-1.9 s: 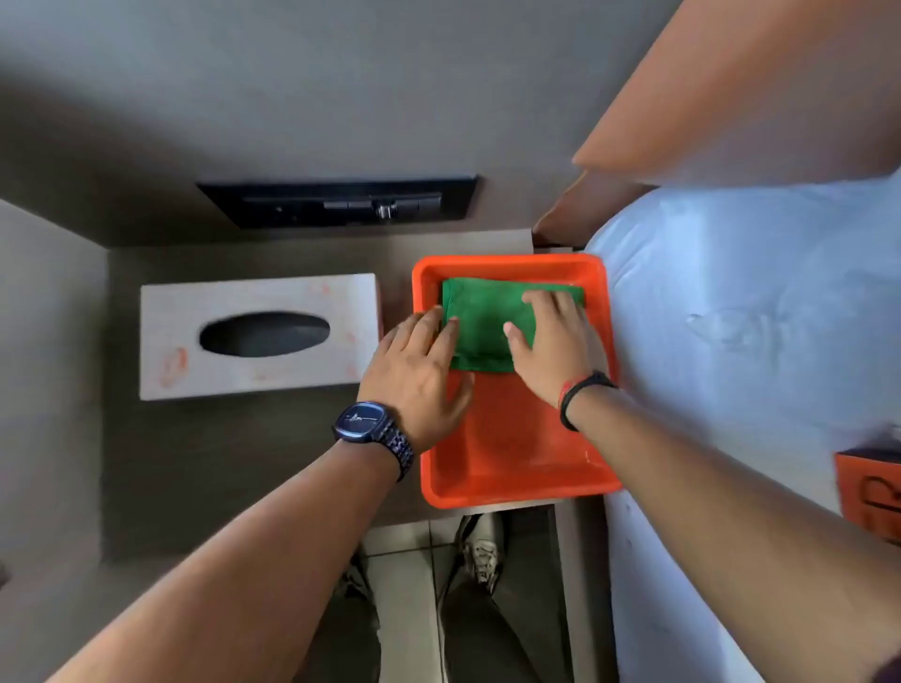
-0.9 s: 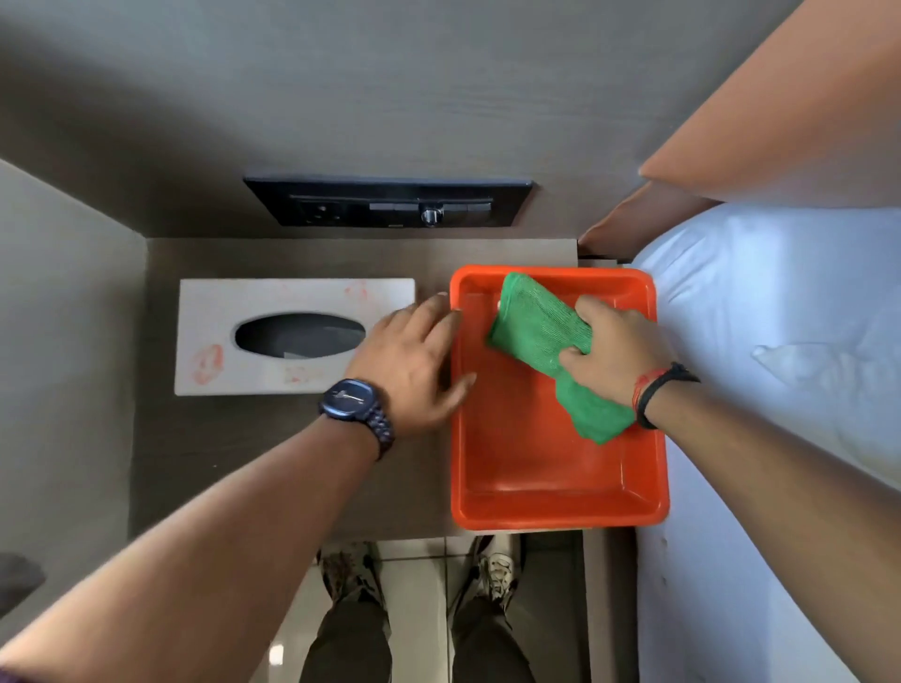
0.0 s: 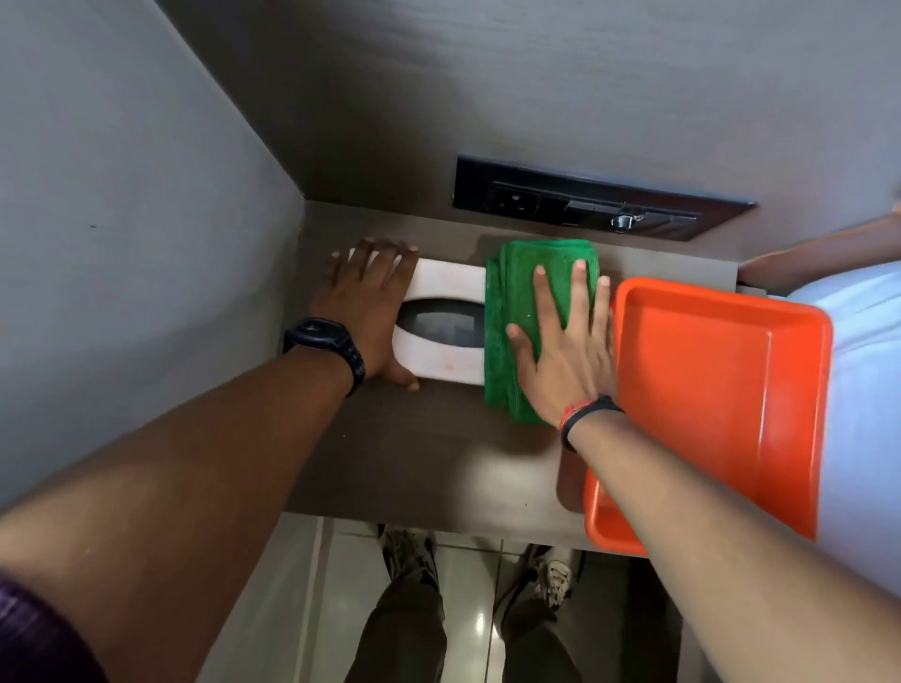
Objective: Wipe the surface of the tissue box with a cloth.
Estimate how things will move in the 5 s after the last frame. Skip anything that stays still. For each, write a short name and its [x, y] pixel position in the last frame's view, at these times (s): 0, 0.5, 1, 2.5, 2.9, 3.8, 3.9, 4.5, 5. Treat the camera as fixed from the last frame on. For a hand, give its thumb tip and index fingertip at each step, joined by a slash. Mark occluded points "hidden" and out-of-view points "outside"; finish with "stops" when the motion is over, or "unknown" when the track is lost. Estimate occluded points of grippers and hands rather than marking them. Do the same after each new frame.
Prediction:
green cleaning cloth: [535, 324] [480, 313] [515, 312] [473, 324] [466, 320] [397, 326] [391, 323] [426, 335] [402, 326]
left hand: [415, 387]/[411, 248] [409, 388]/[405, 252] [416, 387]/[412, 252] [478, 330]/[425, 213] [511, 299]/[487, 236] [435, 301]/[415, 243] [425, 298]/[407, 240] [469, 326]/[458, 266] [436, 301]/[411, 241]
right hand: [517, 327]/[546, 274] [467, 329]/[486, 276] [500, 312]/[532, 268] [560, 307]/[565, 269] [561, 309]/[567, 271] [560, 315]/[566, 271] [559, 314]/[565, 271] [551, 309]/[565, 271] [540, 312]/[563, 279]

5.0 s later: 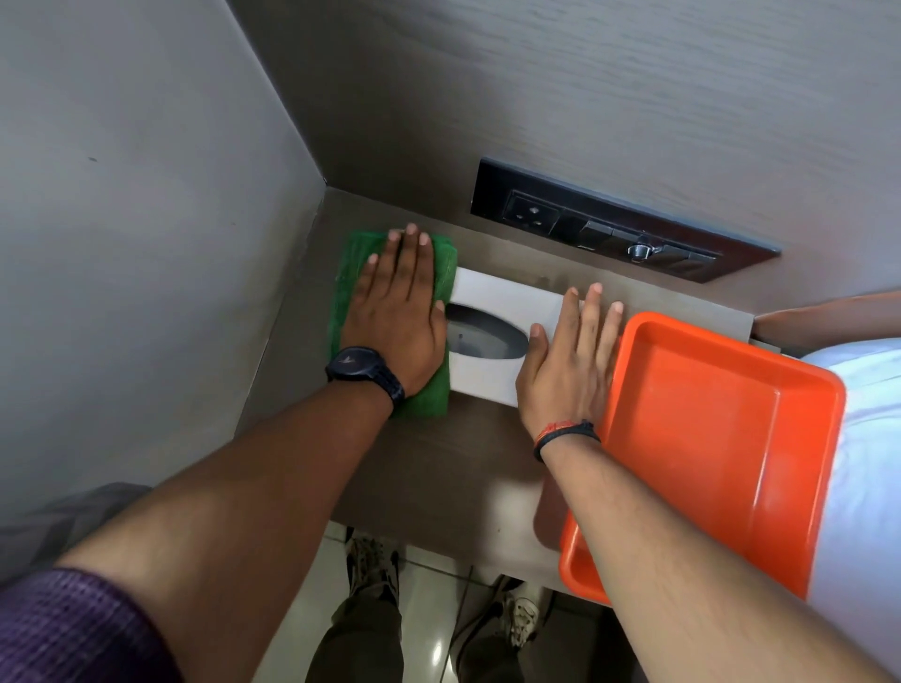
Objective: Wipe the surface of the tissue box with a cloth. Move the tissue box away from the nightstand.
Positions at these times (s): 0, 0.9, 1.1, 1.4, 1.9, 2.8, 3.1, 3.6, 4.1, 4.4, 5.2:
green cleaning cloth: [394, 321] [496, 363] [654, 410] [705, 447] [690, 425] [710, 426] stops
white tissue box lid: [467, 331] [467, 331] [467, 331] [467, 331] [467, 331] [463, 318] [476, 307] [467, 307] [466, 305] [465, 307] [400, 444]
left hand: [435, 302]/[419, 239] [459, 308]/[465, 270] [618, 369]/[602, 322] [673, 412]/[658, 375] [647, 399]/[646, 401] [423, 300]/[379, 287] [427, 293]/[390, 279] [414, 290]/[389, 268] [409, 288]/[380, 264] [407, 284]/[386, 265] [338, 426]/[309, 400]
right hand: [539, 330]/[568, 300] [516, 354]/[527, 333] [685, 404]/[700, 381] [731, 433]/[736, 413] [680, 443]/[698, 391] [534, 327]/[592, 322] [546, 323]/[599, 317] [531, 313]/[583, 291] [532, 307]/[582, 277] [533, 312]/[585, 287] [461, 460]/[528, 434]

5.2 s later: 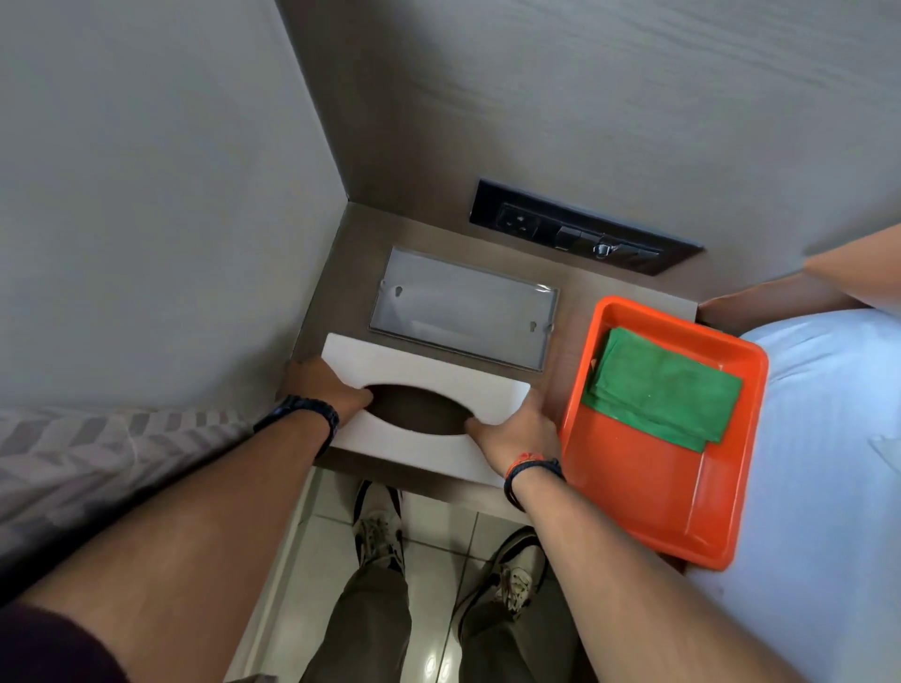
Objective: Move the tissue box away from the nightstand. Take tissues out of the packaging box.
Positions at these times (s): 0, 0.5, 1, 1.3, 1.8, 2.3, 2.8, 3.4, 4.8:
left hand: [368, 393]/[340, 376] [408, 365]/[360, 316] [747, 433]/[708, 375] outside outside unknown
right hand: [470, 416]/[522, 396] [484, 381]/[533, 368] [872, 415]/outside outside outside unknown

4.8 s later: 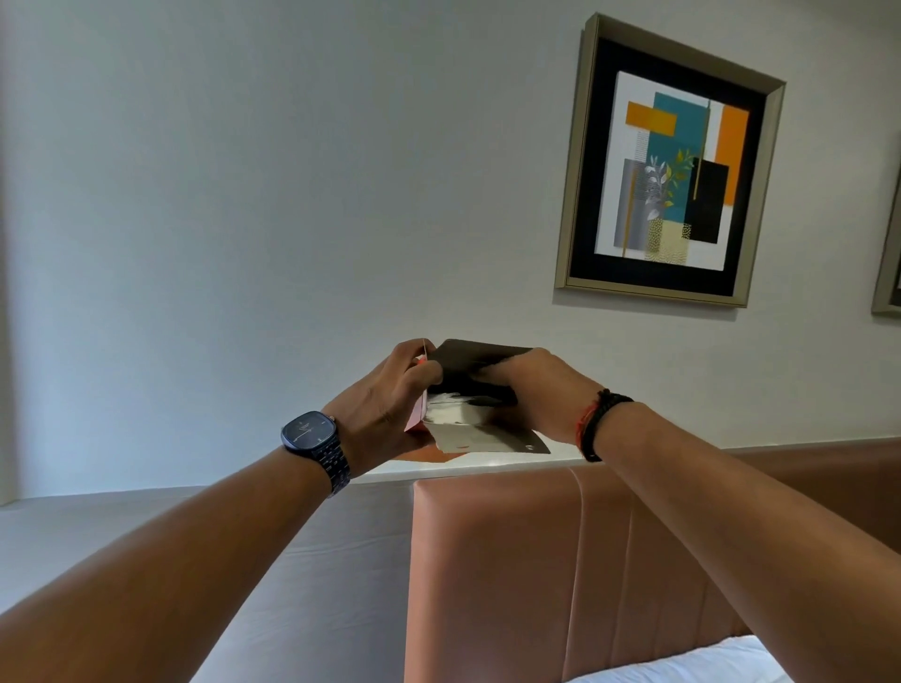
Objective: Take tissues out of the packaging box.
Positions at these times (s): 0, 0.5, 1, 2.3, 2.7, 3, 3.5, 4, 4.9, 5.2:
orange tissue packaging box: [469, 408] [466, 407] [475, 399] [480, 405] [479, 410] [474, 408] [466, 404] [472, 403] [443, 421] [451, 422]
stack of white tissues: [458, 410] [448, 415] [453, 392] [451, 404] [450, 413] [447, 394] [443, 394] [444, 383] [522, 285] [567, 233]
right hand: [490, 399]/[462, 374] [480, 425]/[467, 402] [481, 395]/[468, 400] [476, 417]/[454, 425] [468, 431]/[461, 440] [462, 403]/[464, 401] [469, 388]/[449, 382] [472, 387]/[461, 382] [573, 257]/[554, 229] [622, 225]/[628, 180]

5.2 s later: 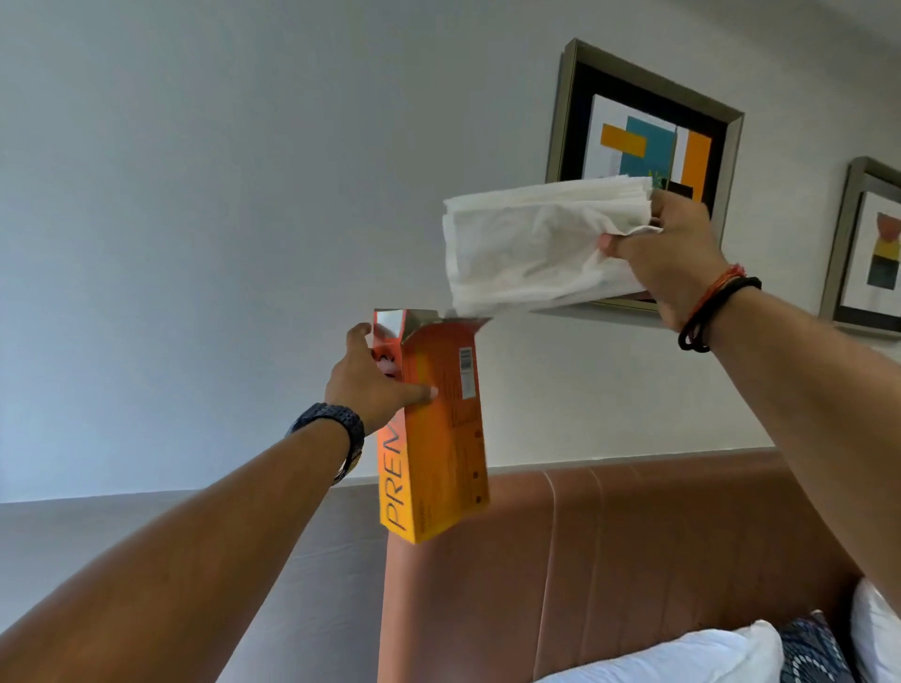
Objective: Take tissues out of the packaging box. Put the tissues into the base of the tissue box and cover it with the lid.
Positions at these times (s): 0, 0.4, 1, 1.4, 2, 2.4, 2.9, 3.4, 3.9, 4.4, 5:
orange tissue packaging box: [429, 425] [520, 528] outside outside outside outside hidden hidden hidden hidden hidden
stack of white tissues: [546, 245] [586, 405] outside outside outside outside outside outside outside outside outside
left hand: [438, 388]/[378, 332] [512, 522]/[454, 526] outside outside outside outside outside outside outside outside outside
right hand: [597, 240]/[603, 198] [631, 436]/[638, 408] outside outside outside outside outside outside outside outside outside

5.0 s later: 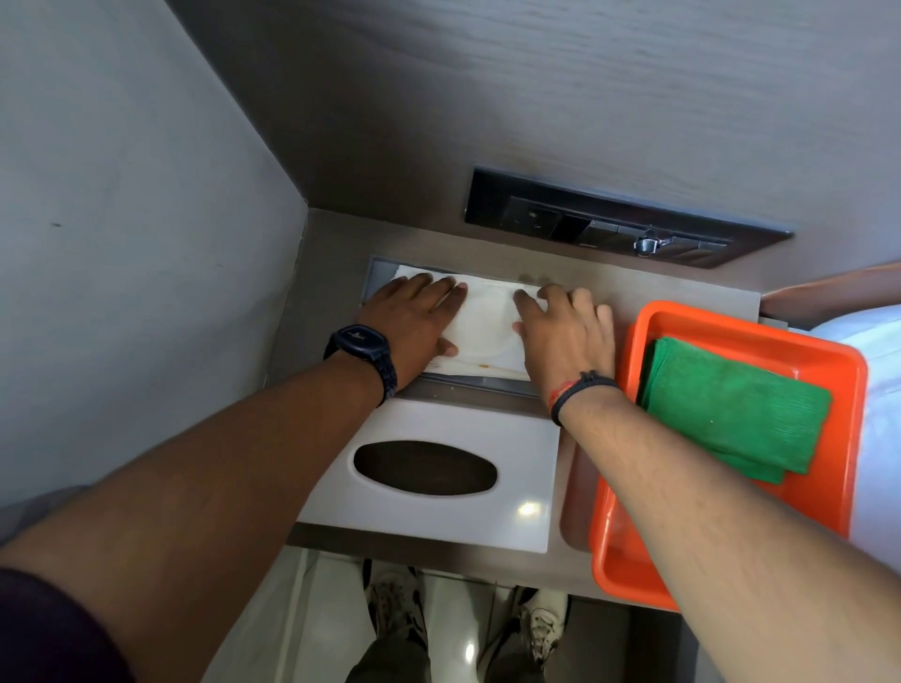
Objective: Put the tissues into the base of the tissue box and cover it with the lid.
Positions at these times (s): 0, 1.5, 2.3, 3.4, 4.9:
white tissue box lid: [425, 468] [432, 468] [494, 322] [479, 313] [483, 327]
left hand: [453, 338]/[461, 275] [404, 433]/[308, 403] [428, 292]/[368, 238] [418, 294]/[367, 238] [422, 311]/[367, 256]
right hand: [536, 319]/[529, 286] [493, 470]/[554, 437] [572, 327]/[633, 324] [547, 312]/[602, 309] [552, 329]/[606, 320]

